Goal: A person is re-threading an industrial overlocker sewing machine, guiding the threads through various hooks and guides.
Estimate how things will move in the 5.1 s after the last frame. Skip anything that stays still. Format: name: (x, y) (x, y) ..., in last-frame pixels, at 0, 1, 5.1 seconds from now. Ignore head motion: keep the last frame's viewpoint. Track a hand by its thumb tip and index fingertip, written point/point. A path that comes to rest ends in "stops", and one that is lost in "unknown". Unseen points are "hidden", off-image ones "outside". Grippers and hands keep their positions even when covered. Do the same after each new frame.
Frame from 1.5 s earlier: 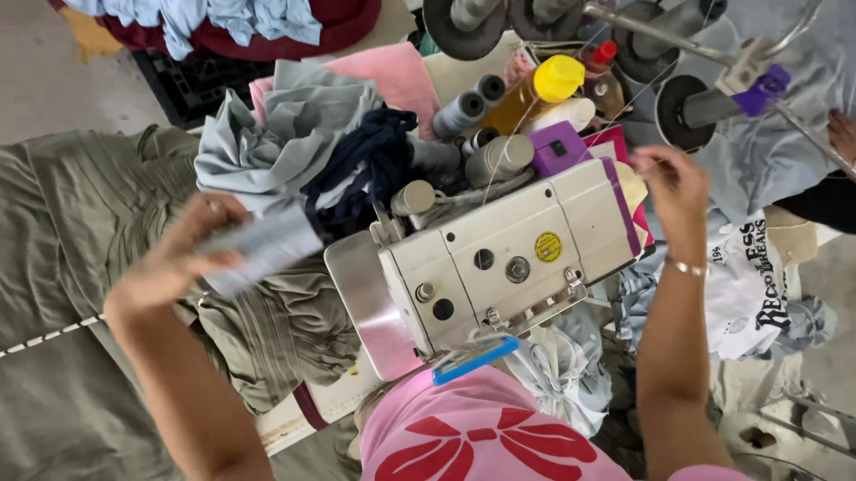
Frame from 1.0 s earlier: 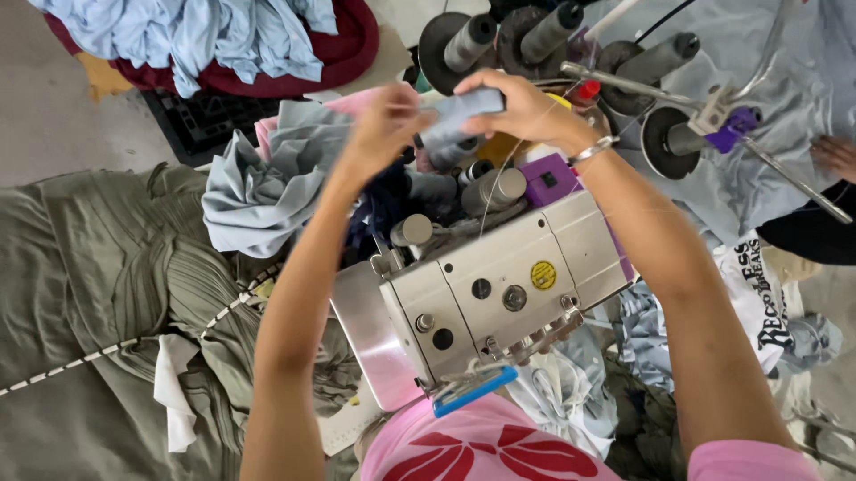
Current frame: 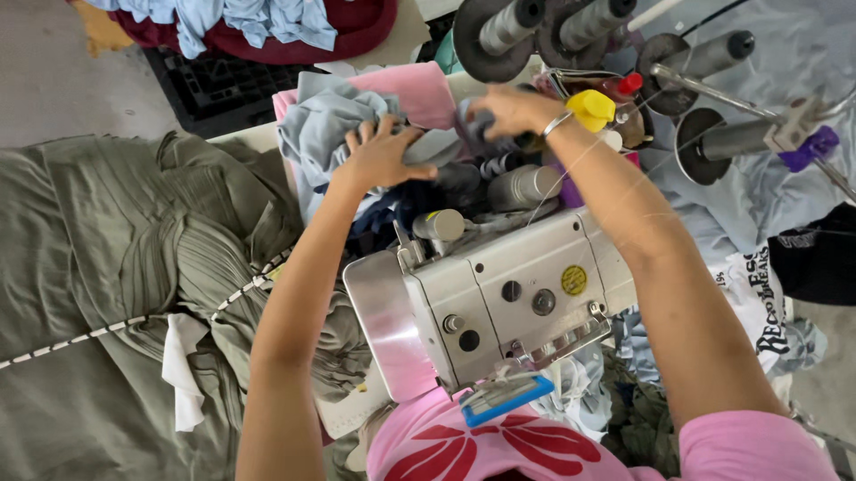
left hand: (448, 189)/(428, 137) (416, 153)/(421, 145) (397, 454)/(388, 463)
right hand: (479, 154)/(454, 130) (491, 185)/(457, 144) unknown

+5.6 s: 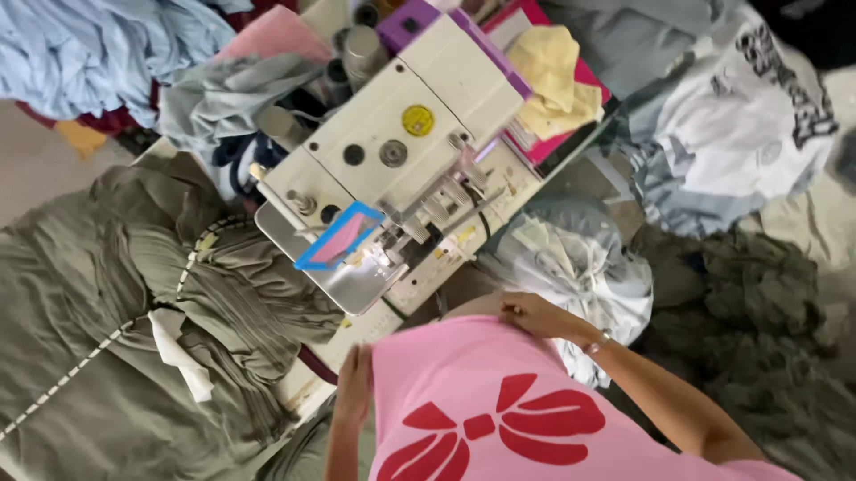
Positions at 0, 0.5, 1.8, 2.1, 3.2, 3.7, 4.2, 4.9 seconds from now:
thin grey thread strand: hidden hidden hidden hidden outside (552, 3) (558, 25) (551, 49)
left hand: (370, 354)/(374, 373) (395, 381)/(389, 376) (472, 290)/(471, 286) (470, 287)/(472, 282) outside (533, 82)/(531, 99) (533, 93)/(534, 100) (529, 108)/(534, 110)
right hand: (500, 316)/(497, 317) (545, 376)/(556, 380) unknown

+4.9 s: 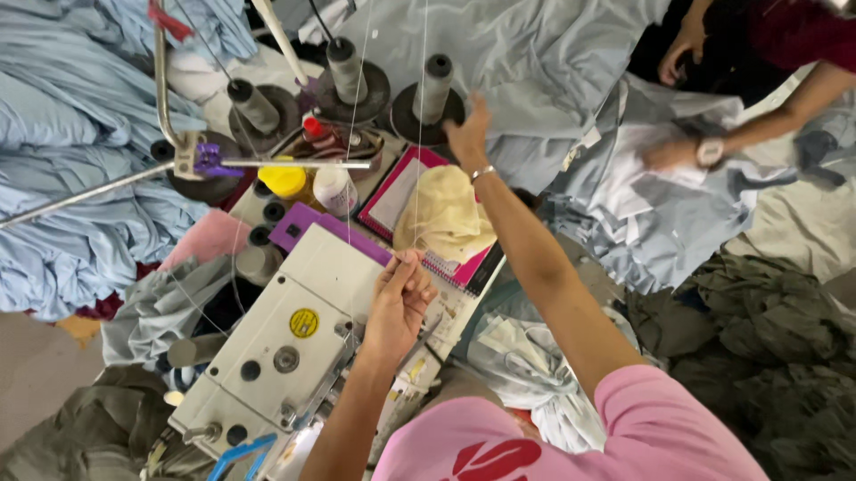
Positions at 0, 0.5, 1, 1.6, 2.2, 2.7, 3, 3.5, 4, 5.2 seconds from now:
thin grey thread strand: (417, 214) (408, 222) (394, 222) (368, 235) (400, 244) (386, 246) (387, 248) (383, 249) (391, 246) (419, 229)
left hand: (414, 264)/(418, 265) (404, 273)/(399, 285) (397, 272)/(391, 288) (403, 277)/(396, 293) (403, 275)/(399, 291) (401, 275)/(397, 291) (401, 275)/(396, 290) (398, 277)/(393, 291) (403, 274)/(397, 290) (414, 262)/(411, 281)
right hand: (438, 114)/(476, 73) (408, 77)/(417, 61) (425, 97)/(396, 74) (429, 108)/(416, 67) (421, 111)/(407, 77) (426, 105)/(409, 72) (420, 112)/(401, 58) (410, 91)/(409, 110) (423, 101)/(408, 74) (413, 167)/(409, 169)

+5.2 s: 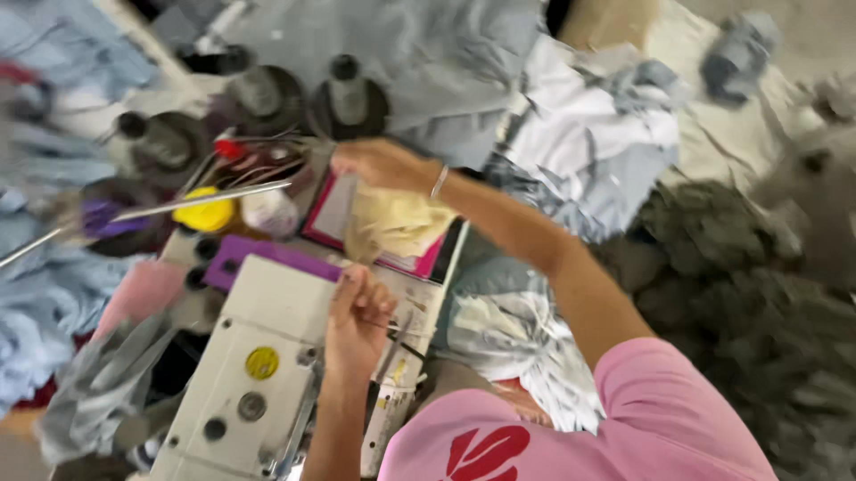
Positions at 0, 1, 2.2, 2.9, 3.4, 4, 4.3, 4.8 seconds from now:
thin grey thread strand: (353, 240) (404, 253) (421, 291) (373, 313) (310, 295) (340, 159) (359, 153) (348, 158)
left hand: (357, 276)/(358, 296) (405, 270)/(409, 267) (433, 303)/(432, 301) (380, 322)/(374, 334) (313, 327)/(313, 347) (323, 195)/(326, 186) (368, 155)/(374, 144) (339, 156)/(341, 148)
right hand: (330, 177)/(327, 180) (403, 244)/(405, 242) (427, 311)/(418, 294) (383, 335)/(380, 320) (364, 253)/(353, 239) (367, 148)/(372, 149) (334, 149)/(341, 146) (358, 171)/(364, 169)

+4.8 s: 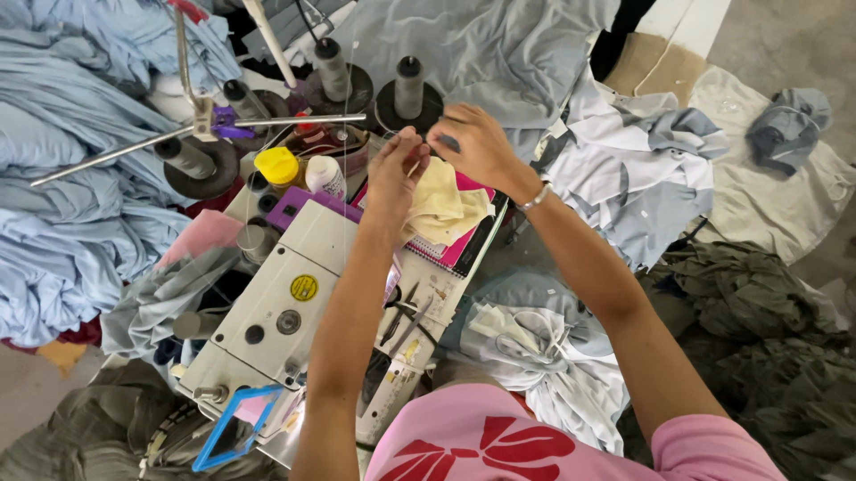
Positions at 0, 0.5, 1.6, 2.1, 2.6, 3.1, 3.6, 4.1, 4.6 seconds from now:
thin grey thread strand: (423, 138) (426, 135) (424, 136) (447, 160) (449, 165) (447, 168) (442, 160) (435, 158) (428, 148)
left hand: (415, 135)/(417, 131) (424, 149)/(422, 141) (446, 164)/(444, 162) (456, 166)/(453, 158) (457, 174)/(455, 166) (448, 168)/(445, 164) (445, 162)/(439, 156) (441, 153)/(434, 150) (430, 152)/(411, 144)
right hand: (429, 149)/(435, 147) (436, 129)/(442, 132) (470, 89)/(477, 76) (449, 167)/(443, 167) (456, 179)/(454, 151) (455, 182)/(453, 176) (451, 164)/(446, 154) (435, 173)/(434, 162) (431, 162)/(432, 147)

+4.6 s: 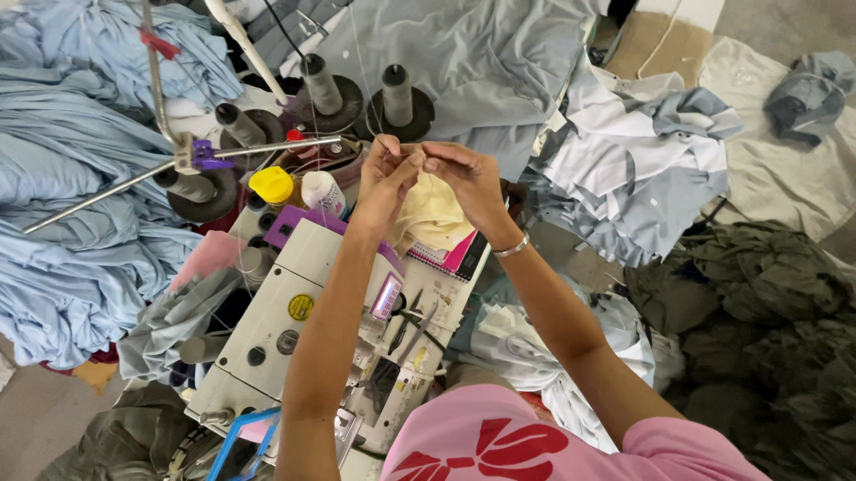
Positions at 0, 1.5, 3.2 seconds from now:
thin grey thread strand: (420, 154) (424, 159) (442, 207)
left hand: (422, 158)/(402, 152) (427, 160)/(407, 180) (461, 259)/(453, 251)
right hand: (424, 168)/(424, 153) (422, 163)/(426, 169) (432, 185)/(432, 179)

